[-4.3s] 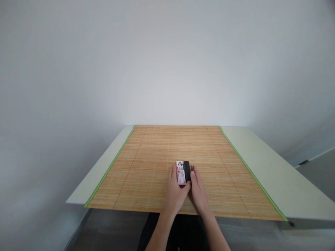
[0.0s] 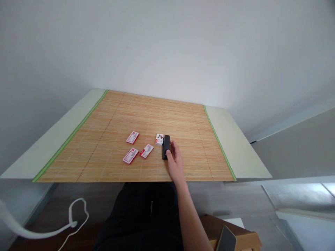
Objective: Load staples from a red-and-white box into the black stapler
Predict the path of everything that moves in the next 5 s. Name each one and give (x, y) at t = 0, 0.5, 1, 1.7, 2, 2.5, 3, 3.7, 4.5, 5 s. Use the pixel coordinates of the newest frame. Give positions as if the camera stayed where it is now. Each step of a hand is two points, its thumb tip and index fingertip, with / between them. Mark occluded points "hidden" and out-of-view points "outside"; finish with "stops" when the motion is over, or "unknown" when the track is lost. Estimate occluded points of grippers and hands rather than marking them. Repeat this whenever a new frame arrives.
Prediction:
black stapler: (166, 147) (166, 147) (166, 147) (166, 147) (166, 147) (166, 146) (167, 146) (170, 144) stops
red-and-white staple box: (147, 151) (147, 151) (147, 151) (147, 151) (146, 151) (151, 155) (156, 160) (162, 162) (160, 161) (168, 160)
right hand: (169, 151)/(173, 142) (169, 151)/(173, 142) (165, 153)/(172, 142) (163, 153)/(172, 142) (163, 154)/(172, 142) (164, 153)/(171, 142) (171, 150)/(170, 143) (183, 139)/(183, 136) (170, 160)/(166, 163) (173, 164)/(171, 158)

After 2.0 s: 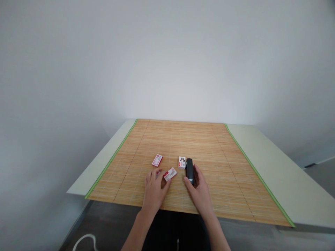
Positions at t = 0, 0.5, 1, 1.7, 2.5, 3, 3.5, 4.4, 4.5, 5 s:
black stapler: (190, 171) (190, 170) (191, 170) (194, 168) (197, 168) stops
red-and-white staple box: (170, 174) (175, 179) (180, 184) (186, 188) (184, 187) (192, 186) (193, 187) (187, 187) stops
left hand: (168, 179)/(168, 172) (180, 180)/(187, 171) (182, 188)/(183, 182) (181, 180)/(181, 169) (177, 193)/(179, 188) (178, 191)/(179, 184) (177, 192)/(177, 186) (180, 179)/(180, 170) (180, 182)/(179, 170) (180, 194)/(178, 175)
right hand: (187, 178)/(195, 165) (188, 178)/(194, 166) (195, 174)/(193, 167) (207, 163)/(207, 159) (195, 187)/(191, 190) (199, 192)/(195, 183) (202, 193)/(198, 185) (181, 164)/(180, 166) (180, 163)/(180, 165) (179, 166)/(178, 165)

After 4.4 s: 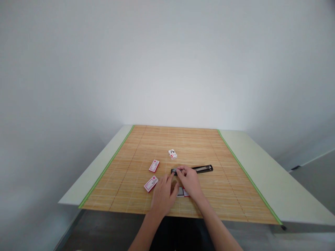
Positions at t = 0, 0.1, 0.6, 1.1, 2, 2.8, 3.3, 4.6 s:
black stapler: (194, 170) (194, 170) (194, 170) (194, 170) (192, 171) (182, 171) (193, 178) (193, 179)
red-and-white staple box: (184, 192) (184, 192) (184, 192) (178, 191) (186, 192) (186, 192) (173, 187) hidden
red-bordered staple box: (154, 166) (154, 166) (154, 166) (154, 166) (154, 166) (154, 166) (154, 166) (137, 161)
red-bordered staple box: (151, 183) (151, 183) (151, 183) (151, 183) (151, 183) (151, 183) (151, 183) (144, 177)
small white box with black print: (173, 154) (173, 154) (173, 154) (173, 154) (173, 154) (173, 154) (173, 154) (154, 159)
left hand: (177, 184)/(177, 174) (177, 186)/(176, 174) (178, 198)/(175, 180) (175, 197)/(176, 188) (176, 187)/(175, 177) (179, 190)/(177, 176) (174, 189)/(175, 179) (155, 161)/(160, 156)
right hand: (178, 168)/(177, 170) (177, 167)/(177, 170) (176, 170)/(175, 169) (183, 193)/(181, 194) (206, 176)/(209, 169) (184, 173)/(179, 165) (190, 176)/(193, 165) (192, 175)/(194, 166)

